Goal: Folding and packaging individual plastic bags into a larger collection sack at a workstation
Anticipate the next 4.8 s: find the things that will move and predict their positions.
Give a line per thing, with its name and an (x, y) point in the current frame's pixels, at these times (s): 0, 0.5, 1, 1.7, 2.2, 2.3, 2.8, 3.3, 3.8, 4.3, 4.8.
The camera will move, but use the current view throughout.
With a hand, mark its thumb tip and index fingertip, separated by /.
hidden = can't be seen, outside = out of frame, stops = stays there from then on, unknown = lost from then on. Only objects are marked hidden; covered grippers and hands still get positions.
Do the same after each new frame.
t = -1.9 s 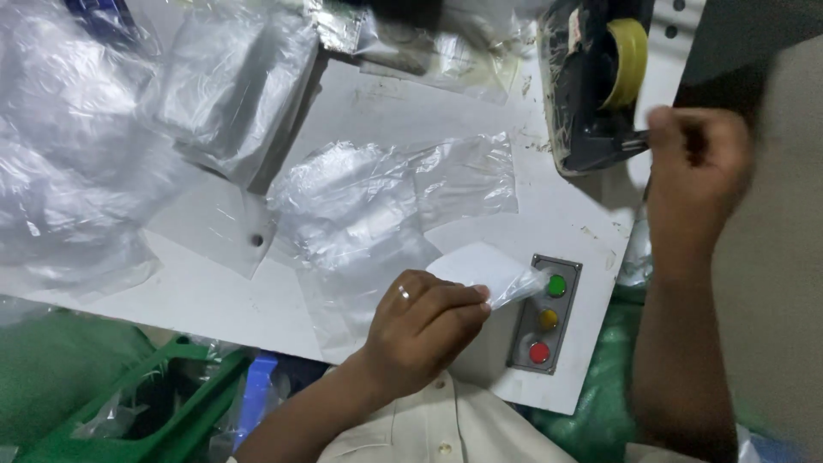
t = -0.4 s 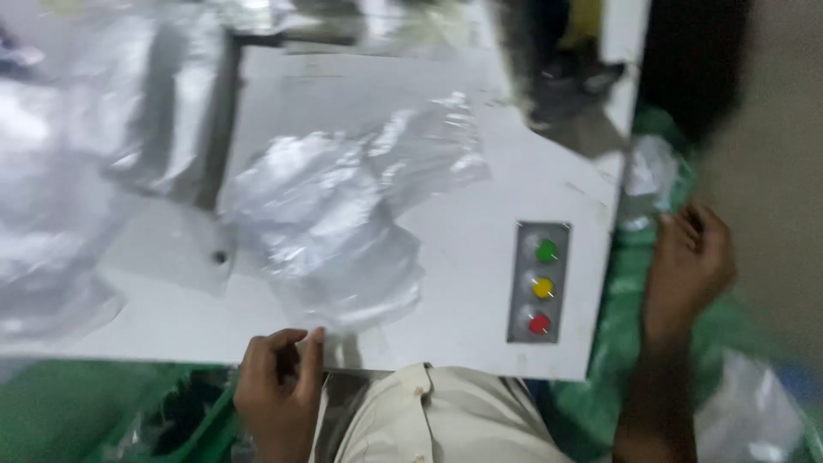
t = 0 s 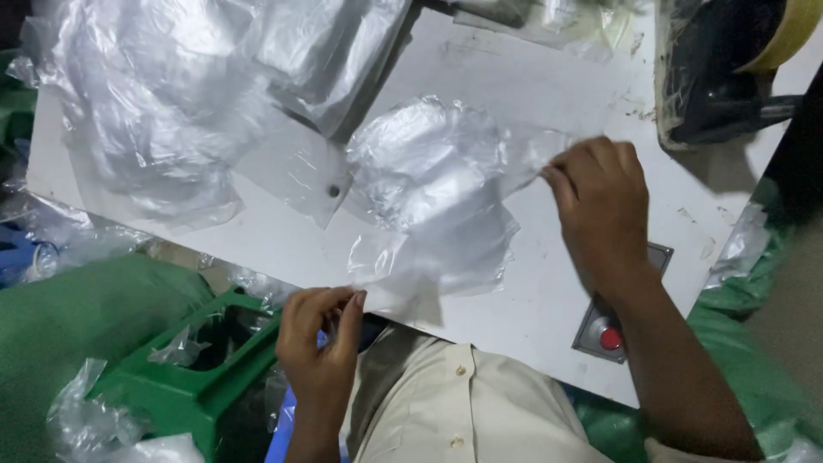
bundle of clear plastic bags: (431, 193) (431, 193) (443, 214) (477, 347) (536, 272) (489, 276) (537, 278) (538, 275) (525, 274) (479, 277) (460, 228)
small bunch of clear plastic bags: (538, 154) (531, 242) (556, 204) hidden hidden hidden hidden hidden hidden hidden hidden
single clear plastic bag: hidden hidden hidden hidden hidden hidden (256, 128) (248, 129) (291, 181) (429, 254) hidden
left hand: (359, 297)/(353, 292) (391, 218)/(382, 215) (416, 222)/(391, 229) (442, 369)/(456, 358) (485, 300)/(453, 235) (475, 283)/(481, 260) (250, 121)/(247, 126) (223, 123)/(238, 154) (291, 160)/(289, 168) (449, 241)/(453, 249) (490, 229)/(476, 236)
right hand: (544, 171)/(555, 164) (543, 271)/(559, 255) (579, 229)/(586, 225) (513, 356)/(509, 312) (524, 293)/(529, 281) (469, 316)/(504, 258) (516, 286)/(532, 255) (518, 278)/(533, 253) (505, 285)/(523, 266) (465, 284)/(472, 262) (476, 302)/(467, 262)

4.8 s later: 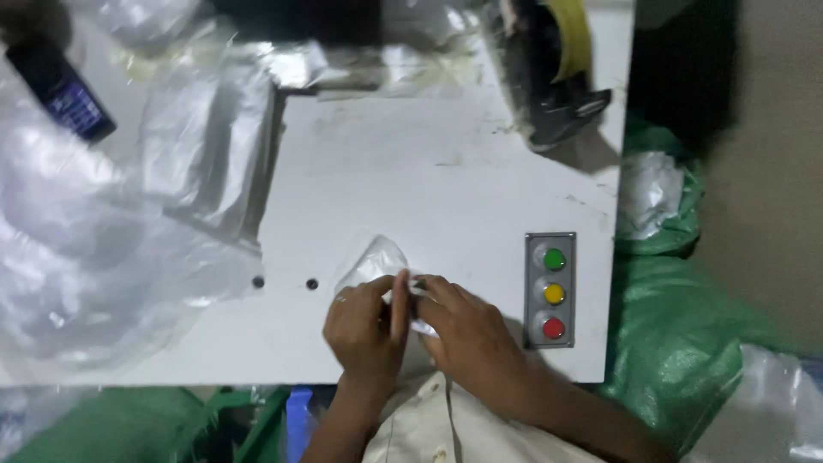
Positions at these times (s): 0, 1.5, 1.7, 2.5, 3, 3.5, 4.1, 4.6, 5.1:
bundle of clear plastic bags: (386, 277) (419, 287) (438, 277) (435, 271) (455, 338) (450, 351) (446, 354) (430, 325) (430, 268)
left hand: (404, 274)/(394, 284) (503, 332)/(485, 321) (475, 298)/(459, 281) (401, 268)/(386, 231) (415, 303)/(408, 297) (428, 309)/(425, 288) (416, 306)/(418, 299) (400, 312)/(397, 305) (425, 307)/(424, 327)
right hand: (425, 337)/(404, 304) (472, 329)/(465, 315) (483, 288)/(482, 262) (419, 331)/(422, 297) (443, 322)/(449, 256) (454, 324)/(455, 301) (448, 324)/(441, 304) (513, 221)/(523, 205) (585, 123)/(606, 150)

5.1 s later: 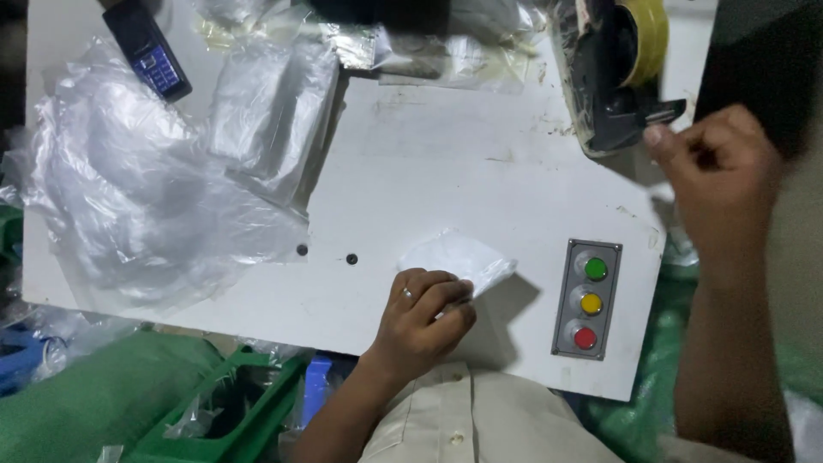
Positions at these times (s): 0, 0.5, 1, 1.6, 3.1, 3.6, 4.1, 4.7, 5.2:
bundle of clear plastic bags: (460, 261) (480, 250) (809, 240) (766, 224) (766, 224) (755, 212) hidden hidden hidden
green woven sack: (682, 238) (682, 238) (682, 238) (682, 238) (682, 238) (682, 238) (707, 214) (723, 213) (726, 220)
left hand: (467, 294)/(463, 313) (523, 290)/(511, 293) (420, 193)/(426, 190) outside (359, 302)/(340, 288) (396, 299)/(360, 292) (387, 303)/(358, 293) (384, 308)/(360, 296) (399, 296)/(375, 288)
right hand: (653, 129)/(672, 158) (526, 270)/(526, 286) (769, 274)/(796, 269) outside (806, 277)/(800, 271) (716, 233)/(735, 232) (720, 276)/(723, 269) (798, 287)/(820, 295) (622, 234)/(628, 224)

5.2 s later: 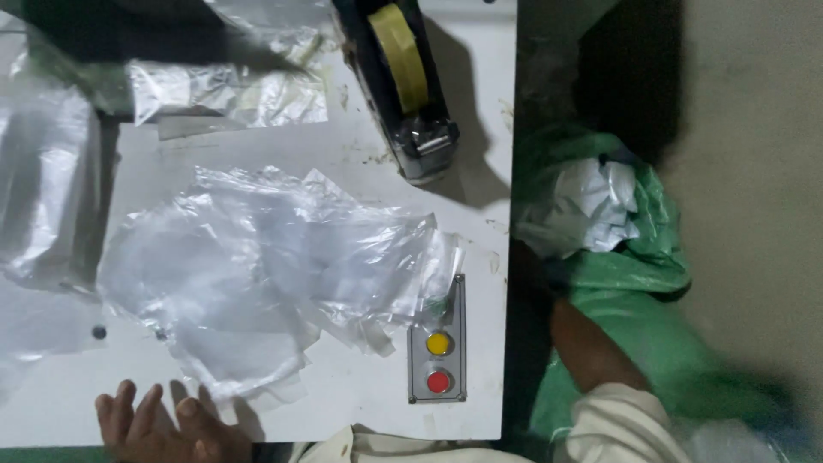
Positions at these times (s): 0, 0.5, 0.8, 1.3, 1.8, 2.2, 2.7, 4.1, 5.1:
green woven sack: (598, 216) (609, 230) (608, 214) (594, 228) (718, 209) (652, 238) (614, 225) (551, 271) (551, 271)
bundle of clear plastic bags: (206, 296) (206, 296) (206, 296) (206, 296) (206, 296) (206, 296) (206, 296) (166, 304) (262, 451)
left hand: (176, 398)/(156, 388) (459, 426)/(459, 405) (569, 228)/(552, 216) (538, 209)/(530, 218) (640, 131)/(621, 138) (554, 170)/(550, 134) (610, 373)/(617, 345) (94, 344)/(54, 323) outside
right hand: (519, 235)/(525, 223) (544, 294)/(546, 282) (584, 246)/(580, 237) (691, 229)/(675, 250) (783, 268)/(806, 285) (744, 293)/(782, 299) (576, 257)/(566, 249) (190, 407)/(190, 368) outside/(300, 396)

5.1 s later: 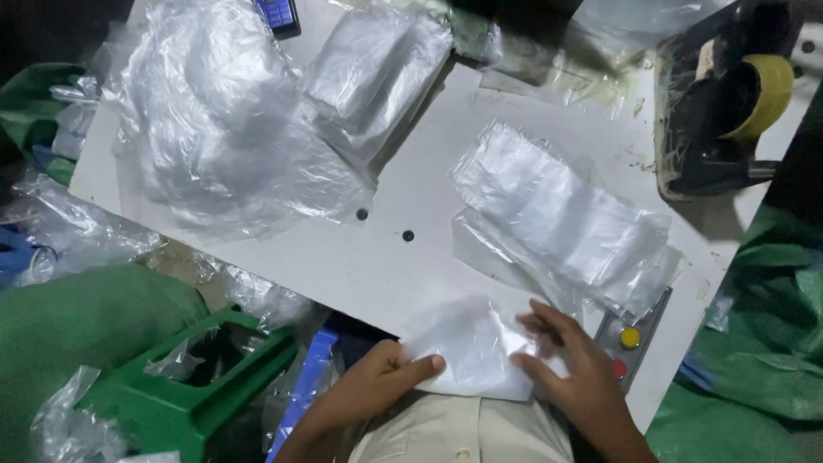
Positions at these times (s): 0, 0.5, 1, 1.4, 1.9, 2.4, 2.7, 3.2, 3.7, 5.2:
bundle of clear plastic bags: (473, 347) (465, 304) (542, 304) (536, 290) (530, 293) (484, 281) (479, 303) (433, 297) (429, 296) (412, 288)
single clear plastic bag: hidden hidden (332, 168) (338, 186) (336, 224) (425, 276) (428, 298) hidden hidden hidden
left hand: (443, 362)/(405, 384) (463, 315)/(470, 316) (342, 166)/(330, 170) (334, 188)/(335, 199) (339, 217)/(340, 210) (409, 257)/(426, 263) (420, 260)/(426, 278) (468, 321)/(457, 317) (421, 293)/(425, 290) (406, 277)/(400, 268)
right hand: (511, 372)/(516, 318) (475, 343)/(491, 304) (520, 307)/(537, 288) (523, 295)/(538, 269) (511, 302)/(533, 282) (471, 300)/(478, 283) (473, 320)/(485, 292) (467, 322)/(452, 303) (445, 319)/(442, 279) (420, 342)/(418, 292)

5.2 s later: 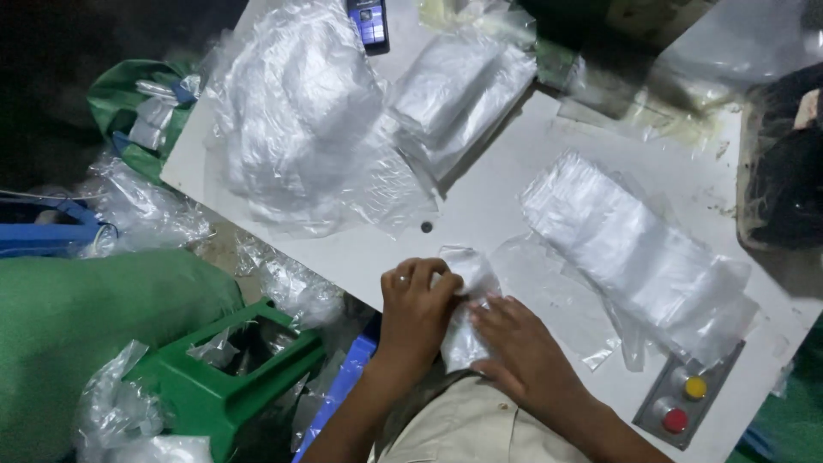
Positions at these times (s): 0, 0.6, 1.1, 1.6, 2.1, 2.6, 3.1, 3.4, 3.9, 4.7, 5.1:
bundle of clear plastic bags: (467, 309) (480, 351) (501, 361) (537, 321) (547, 317) (608, 393) outside hidden hidden hidden hidden
long stack of clear plastic bags: (633, 255) (633, 255) (633, 255) (633, 255) (633, 255) (633, 255) (633, 255) (608, 239) (622, 270) (532, 371) (530, 378)
single clear plastic bag: (556, 296) (556, 296) (556, 296) (556, 296) (556, 296) (556, 296) (545, 292) (522, 284) (476, 259) (477, 311) hidden
left hand: (462, 297)/(457, 288) (470, 325)/(460, 317) (467, 338)/(460, 336) (536, 358)/(533, 360) (561, 372)/(559, 370) (586, 367)/(572, 360) (557, 313)/(569, 301) (527, 310)/(537, 301) (482, 282)/(485, 275) (519, 392)/(523, 384) (534, 353)/(493, 363)
right hand: (470, 364)/(473, 314) (486, 325)/(494, 316) (523, 317)/(527, 293) outside (706, 323)/(698, 338) (597, 377)/(604, 342) outside (664, 260)/(687, 216) (611, 290)/(634, 270) (572, 407)/(564, 372) (530, 410)/(524, 375)

